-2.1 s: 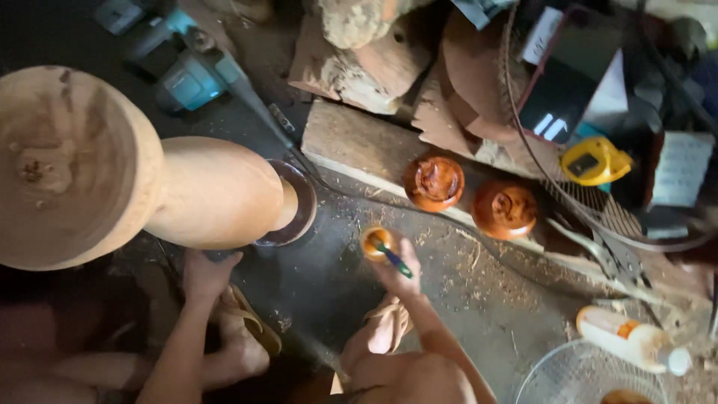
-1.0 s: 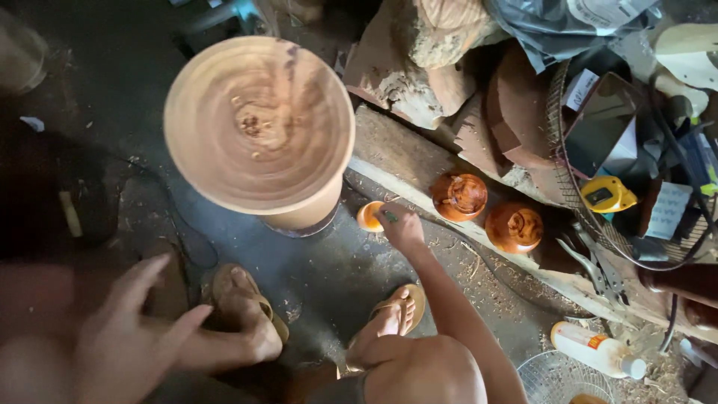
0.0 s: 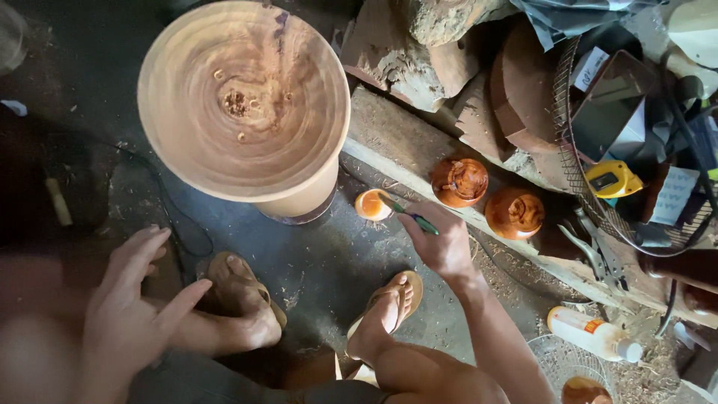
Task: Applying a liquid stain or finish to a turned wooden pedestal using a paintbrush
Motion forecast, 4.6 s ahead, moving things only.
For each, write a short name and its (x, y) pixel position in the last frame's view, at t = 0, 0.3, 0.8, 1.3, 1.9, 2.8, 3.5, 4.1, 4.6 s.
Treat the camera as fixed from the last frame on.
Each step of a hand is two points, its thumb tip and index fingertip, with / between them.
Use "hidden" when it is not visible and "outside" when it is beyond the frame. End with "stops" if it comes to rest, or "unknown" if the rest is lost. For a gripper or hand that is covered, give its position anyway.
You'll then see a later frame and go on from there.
green-handled paintbrush: (408, 214) (411, 216) (377, 205) (383, 206) (389, 206) (398, 210) (424, 221) (424, 219) (480, 159)
left hand: (202, 288)/(167, 232) (205, 288)/(170, 232) (284, 302)/(276, 259) (290, 305)/(283, 261) (291, 305)/(286, 262) (291, 306)/(286, 261) (295, 310)/(292, 269) (263, 260)/(254, 236) (251, 201)/(239, 190)
right hand: (400, 217)/(404, 213) (401, 216)/(402, 211) (372, 205)/(371, 205) (378, 204)/(378, 206) (382, 200)/(384, 205) (393, 209)/(391, 210) (424, 222)/(421, 222) (450, 222)/(442, 230) (524, 165)/(537, 150)

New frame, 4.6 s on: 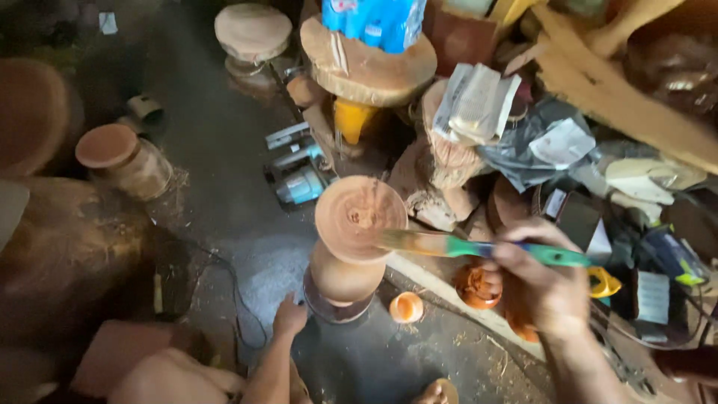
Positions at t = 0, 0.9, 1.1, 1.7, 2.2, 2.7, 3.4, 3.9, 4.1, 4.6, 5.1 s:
green-handled paintbrush: (477, 248) (433, 189) (411, 196) (460, 218) (461, 201) (470, 227) (436, 223) (402, 225) (434, 215) (415, 220) (427, 226)
left hand: (304, 300)/(294, 292) (328, 307)/(301, 283) (334, 325)/(309, 306) (332, 313)/(305, 292) (328, 303)/(312, 288) (339, 322)/(318, 312) (341, 317)/(323, 297) (332, 296)/(306, 288) (331, 297)/(305, 283) (330, 300)/(306, 294) (328, 300)/(309, 294)
right hand: (500, 250)/(505, 243) (442, 194)/(437, 192) (425, 200)/(424, 198) (461, 213)/(461, 213) (461, 201)/(460, 199) (469, 220)/(469, 221) (436, 226)/(440, 229) (404, 221)/(407, 225) (433, 203)/(434, 215) (419, 214)/(421, 224) (431, 221)/(433, 223)

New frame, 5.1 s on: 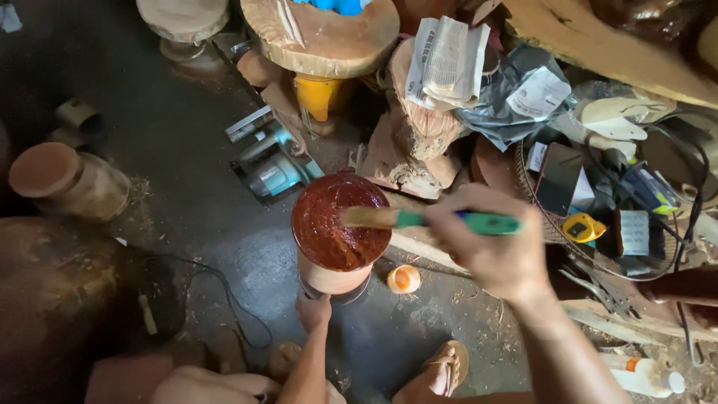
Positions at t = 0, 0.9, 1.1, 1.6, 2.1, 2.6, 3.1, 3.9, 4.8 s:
green-handled paintbrush: (426, 220) (470, 270) (447, 261) (417, 320) (415, 336) (471, 268) (397, 360) (399, 361) (427, 314)
turned wooden pedestal: (338, 245) (308, 233) (303, 235) (303, 237) (301, 236) (300, 237) (307, 236) (303, 240) (308, 233)
dark round turntable: (337, 294) (347, 282) (348, 282) (352, 281) (350, 281) (349, 280) (343, 284) (349, 284) (351, 279)
left hand: (327, 288)/(306, 285) (335, 290)/(308, 274) (341, 299)/(311, 282) (335, 289)/(310, 279) (351, 299)/(315, 294) (341, 293)/(309, 286) (345, 300)/(317, 312) (341, 291)/(307, 289) (335, 291)/(298, 293)
right hand: (431, 215)/(432, 215) (474, 284)/(470, 278) (460, 288)/(451, 282) (452, 351)/(431, 347) (431, 377)/(415, 367) (483, 287)/(473, 282) (410, 390)/(399, 378) (405, 383)/(404, 375) (448, 340)/(437, 344)

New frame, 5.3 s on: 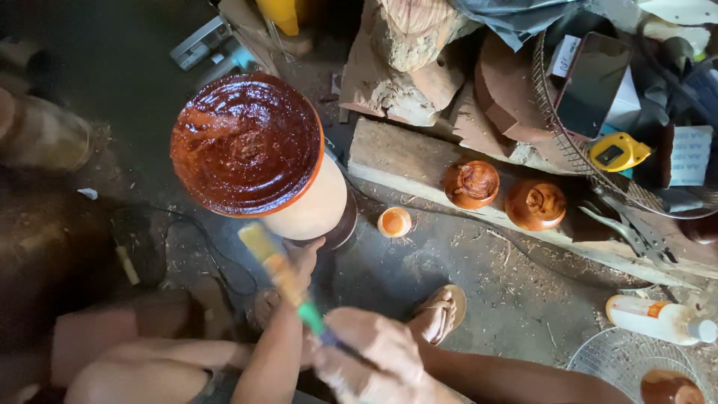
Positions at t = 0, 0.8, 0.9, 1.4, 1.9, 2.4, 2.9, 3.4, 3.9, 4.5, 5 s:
green-handled paintbrush: (317, 328) (302, 325) (347, 274) (309, 335) (352, 263) (359, 238) (340, 252) (352, 279) (450, 134) (382, 180) (290, 170)
turned wooden pedestal: (283, 176) (277, 178) (283, 178) (276, 179) (270, 177) (258, 172) (248, 167) (279, 183) (292, 181) (294, 201) (294, 201)
dark round turntable: (337, 224) (335, 225) (336, 225) (334, 227) (336, 222) (341, 214) (333, 216) (341, 221) (335, 231) (325, 246) (325, 246)
left hand: (322, 238)/(287, 236) (315, 234)/(299, 233) (316, 234)/(294, 232) (319, 235)/(291, 223) (312, 251)/(305, 247) (318, 239)/(307, 238) (323, 247)/(321, 246) (300, 246)/(299, 247) (294, 244)/(302, 241) (290, 257)/(268, 258) (217, 267)/(189, 269)
right hand: (322, 360)/(323, 350) (328, 355)/(322, 328) (366, 315)/(361, 297) (334, 373)/(315, 359) (374, 298)/(364, 285) (378, 271)/(375, 252) (361, 284)/(356, 263) (379, 319)/(366, 318) (470, 161)/(455, 148) (393, 191)/(371, 199) (284, 174)/(284, 160)

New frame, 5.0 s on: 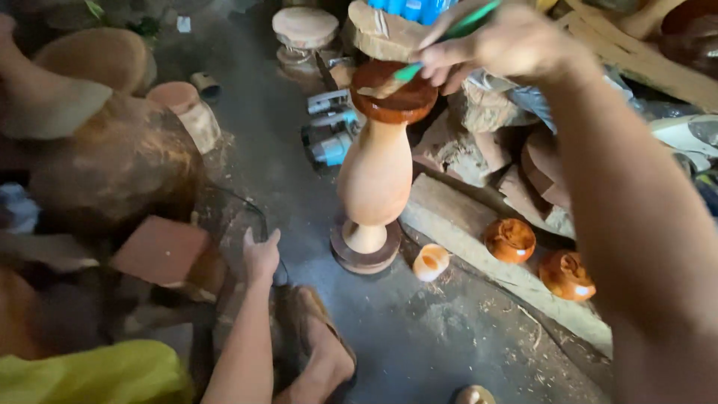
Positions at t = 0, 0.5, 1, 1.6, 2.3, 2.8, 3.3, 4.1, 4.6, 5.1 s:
green-handled paintbrush: (426, 61) (416, 205) (408, 189) (447, 148) (414, 197) (473, 158) (494, 152) (452, 246) (478, 243) (423, 165)
left hand: (276, 228)/(249, 228) (339, 230)/(318, 225) (353, 245)/(332, 233) (371, 263)/(344, 258) (370, 265)/(345, 254) (389, 279)/(368, 272) (363, 251)/(342, 249) (341, 255)/(324, 255) (342, 253)/(332, 253) (351, 257)/(336, 251)
right hand: (426, 55)/(423, 58) (426, 236)/(435, 237) (429, 206)/(438, 223) (463, 176)/(450, 167) (426, 215)/(418, 214) (477, 177)/(471, 181) (502, 165)/(495, 163) (442, 245)/(441, 243) (466, 243)/(465, 240) (437, 206)/(422, 192)

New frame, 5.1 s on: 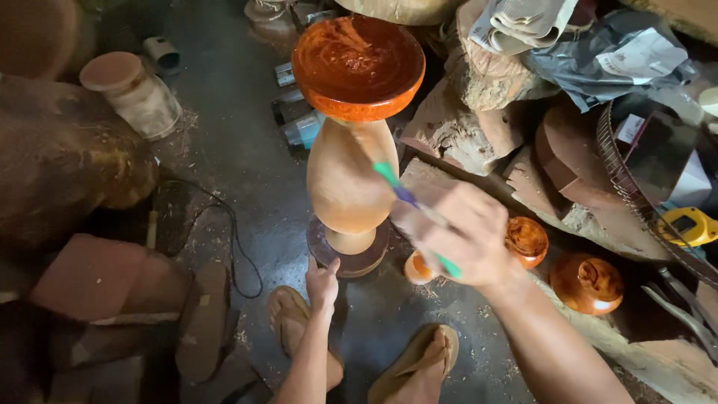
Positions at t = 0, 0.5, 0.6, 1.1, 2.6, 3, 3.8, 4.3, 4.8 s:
green-handled paintbrush: (398, 189) (388, 193) (432, 201) (408, 192) (422, 204) (416, 192) (388, 224) (371, 199) (405, 180)
left hand: (335, 259)/(319, 250) (334, 256)/(326, 250) (339, 259)/(321, 250) (335, 261)/(318, 250) (348, 265)/(315, 255) (340, 262)/(317, 252) (342, 259)/(310, 252) (354, 266)/(317, 267) (343, 255)/(306, 249)
right hand: (417, 255)/(398, 225) (396, 238)/(391, 232) (436, 251)/(434, 240) (419, 246)/(415, 233) (423, 248)/(410, 233) (420, 227)/(409, 221) (400, 240)/(393, 244) (388, 219)/(379, 222) (417, 221)/(405, 211)

